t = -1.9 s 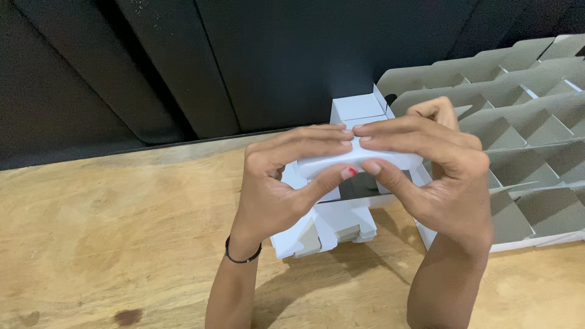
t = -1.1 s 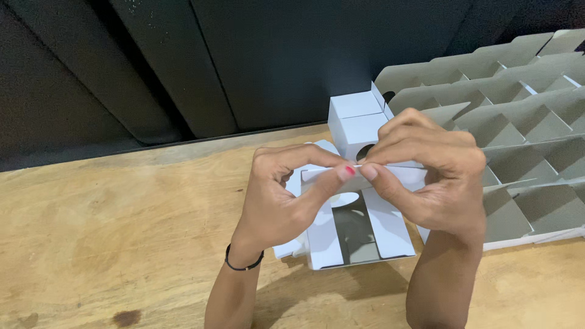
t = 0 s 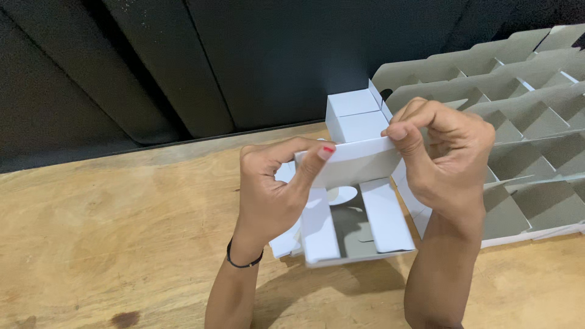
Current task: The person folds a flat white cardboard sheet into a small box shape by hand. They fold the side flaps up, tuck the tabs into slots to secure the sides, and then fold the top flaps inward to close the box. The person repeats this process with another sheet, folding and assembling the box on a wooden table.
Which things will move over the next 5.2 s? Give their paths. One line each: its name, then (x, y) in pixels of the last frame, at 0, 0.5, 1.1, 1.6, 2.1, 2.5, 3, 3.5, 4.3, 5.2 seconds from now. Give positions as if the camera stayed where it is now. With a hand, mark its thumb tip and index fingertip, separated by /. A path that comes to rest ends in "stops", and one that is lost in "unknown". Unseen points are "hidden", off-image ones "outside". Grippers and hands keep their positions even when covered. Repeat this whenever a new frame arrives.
white cardboard box with oval window: (354, 208) (350, 214) (342, 219) (358, 164) (345, 154) (333, 158) (319, 181) (323, 205) (337, 229) (333, 233)
left hand: (328, 152)/(336, 160) (315, 145)/(322, 163) (314, 137)/(317, 147) (329, 210)/(292, 87) (328, 183)/(310, 91) (326, 188)/(310, 86) (324, 220)/(323, 116) (327, 245)/(345, 153) (325, 246)/(355, 168) (318, 214)/(351, 174)
right hand: (391, 124)/(396, 146) (384, 125)/(389, 144) (350, 170)/(362, 123) (405, 94)/(428, 81) (404, 113)/(415, 111) (381, 183)/(366, 159) (365, 198)/(333, 168) (349, 232)/(344, 224) (342, 230)/(335, 207) (386, 289)/(364, 257)

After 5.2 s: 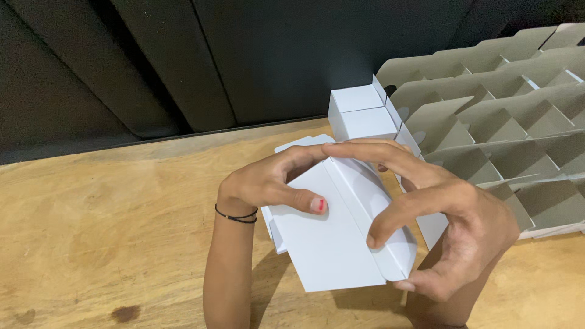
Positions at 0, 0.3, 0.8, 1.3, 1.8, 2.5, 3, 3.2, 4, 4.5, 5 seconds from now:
white cardboard box with oval window: (340, 228) (338, 227) (349, 162) (355, 139) (365, 142) (358, 147) (339, 196) (301, 193) (332, 135) (342, 127) (353, 131)
left hand: (324, 209)/(357, 169) (326, 204)/(353, 177) (319, 155)/(311, 71) (292, 158)/(304, 98) (302, 164)/(317, 147) (284, 167)/(290, 145) (267, 124)/(282, 110) (263, 146)/(293, 101) (282, 154)/(278, 125) (317, 171)/(325, 153) (316, 176)/(338, 158)
right hand: (396, 286)/(374, 253) (391, 283)/(370, 249) (372, 222)/(394, 145) (417, 139)/(444, 93) (432, 149)/(438, 135) (461, 185)/(480, 75) (348, 306)/(381, 120) (330, 271)/(379, 143) (363, 211)/(412, 107) (391, 158)/(383, 156) (357, 170)/(369, 164)

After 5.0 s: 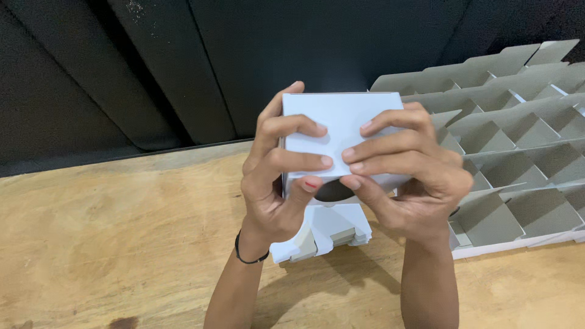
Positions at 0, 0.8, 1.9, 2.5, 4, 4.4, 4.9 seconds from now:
white cardboard box with oval window: hidden (341, 145) (355, 133) (367, 135) (396, 169) (390, 174) (391, 168)
left hand: (308, 184)/(328, 168) (316, 169)/(287, 123) (306, 136)/(308, 105) (345, 149)/(325, 115) (369, 203)/(359, 156) (366, 196)/(358, 173) (364, 189)/(357, 173)
right hand: (347, 179)/(358, 174) (366, 165)/(378, 143) (433, 129)/(405, 97) (390, 140)/(396, 117) (401, 192)/(389, 177) (388, 215)/(377, 193) (384, 194)/(378, 185)

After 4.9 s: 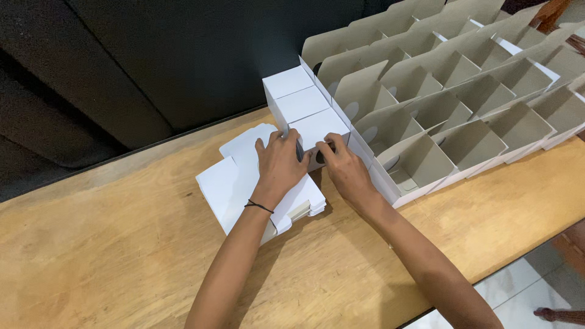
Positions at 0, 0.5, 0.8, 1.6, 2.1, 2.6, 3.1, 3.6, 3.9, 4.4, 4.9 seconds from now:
white cardboard box with oval window: (319, 135) (321, 135) (322, 135) (300, 138) stops
white cardboard box blank with oval window: (247, 178) (247, 178) (247, 178) (257, 186) (255, 159) (234, 172) (250, 161) (232, 111) (215, 95) (145, 109) (222, 94)
left hand: (308, 159)/(299, 145) (306, 158)/(297, 144) (308, 151)/(294, 131) (273, 161)/(262, 134) (256, 141)/(235, 118) (227, 148)/(218, 144) (232, 129)/(233, 127) (230, 116)/(234, 106) (224, 115)/(226, 97) (203, 143)/(219, 92) (225, 139)/(224, 76)
right hand: (329, 160)/(320, 152) (325, 160)/(319, 151) (322, 165)/(318, 154) (311, 174)/(314, 180) (324, 148)/(316, 155) (299, 173)/(305, 160) (309, 162)/(301, 162) (315, 114)/(313, 99) (265, 108)/(302, 58) (230, 125)/(244, 73) (225, 152)/(261, 92)

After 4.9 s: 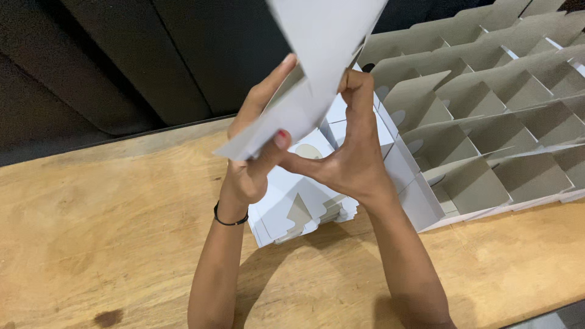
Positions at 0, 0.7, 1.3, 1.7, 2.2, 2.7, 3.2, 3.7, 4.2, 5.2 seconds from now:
white cardboard box blank with oval window: (306, 91) (336, 106) (330, 126) (309, 109) (308, 102) (308, 107) (306, 110) (308, 113) (320, 87) (313, 59)
left hand: (283, 137)/(286, 68) (280, 256)/(271, 86) (294, 184)/(285, 109) (266, 141)/(274, 124) (225, 101)/(230, 124) (200, 95)/(236, 125) (193, 97)/(194, 140) (191, 95)/(194, 141) (218, 102)/(209, 147) (191, 104)/(199, 149)
right hand: (275, 150)/(326, 90) (299, 205)/(344, 148) (347, 207)/(356, 143) (348, 126)/(354, 86) (354, 109)/(355, 82) (393, 70)/(367, 95) (421, 74)/(414, 113) (421, 73)/(423, 120) (440, 64)/(444, 113) (421, 82)/(436, 125)

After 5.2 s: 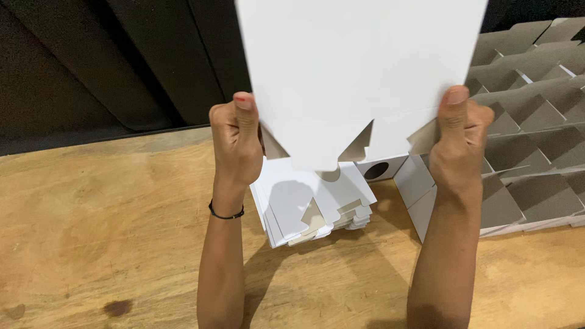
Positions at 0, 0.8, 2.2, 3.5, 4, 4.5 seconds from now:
white cardboard box blank with oval window: (356, 69) (355, 100) (361, 128) (367, 76) (348, 85) (313, 98)
left hand: (243, 100)/(239, 143) (266, 108)/(242, 145) (275, 112)/(249, 149) (267, 114)/(246, 150) (303, 97)/(243, 57) (288, 91)/(322, 99)
right hand: (455, 97)/(464, 139) (458, 115)/(456, 125) (480, 111)/(463, 99) (438, 120)/(417, 140) (383, 125)/(368, 84) (349, 142)/(367, 70)

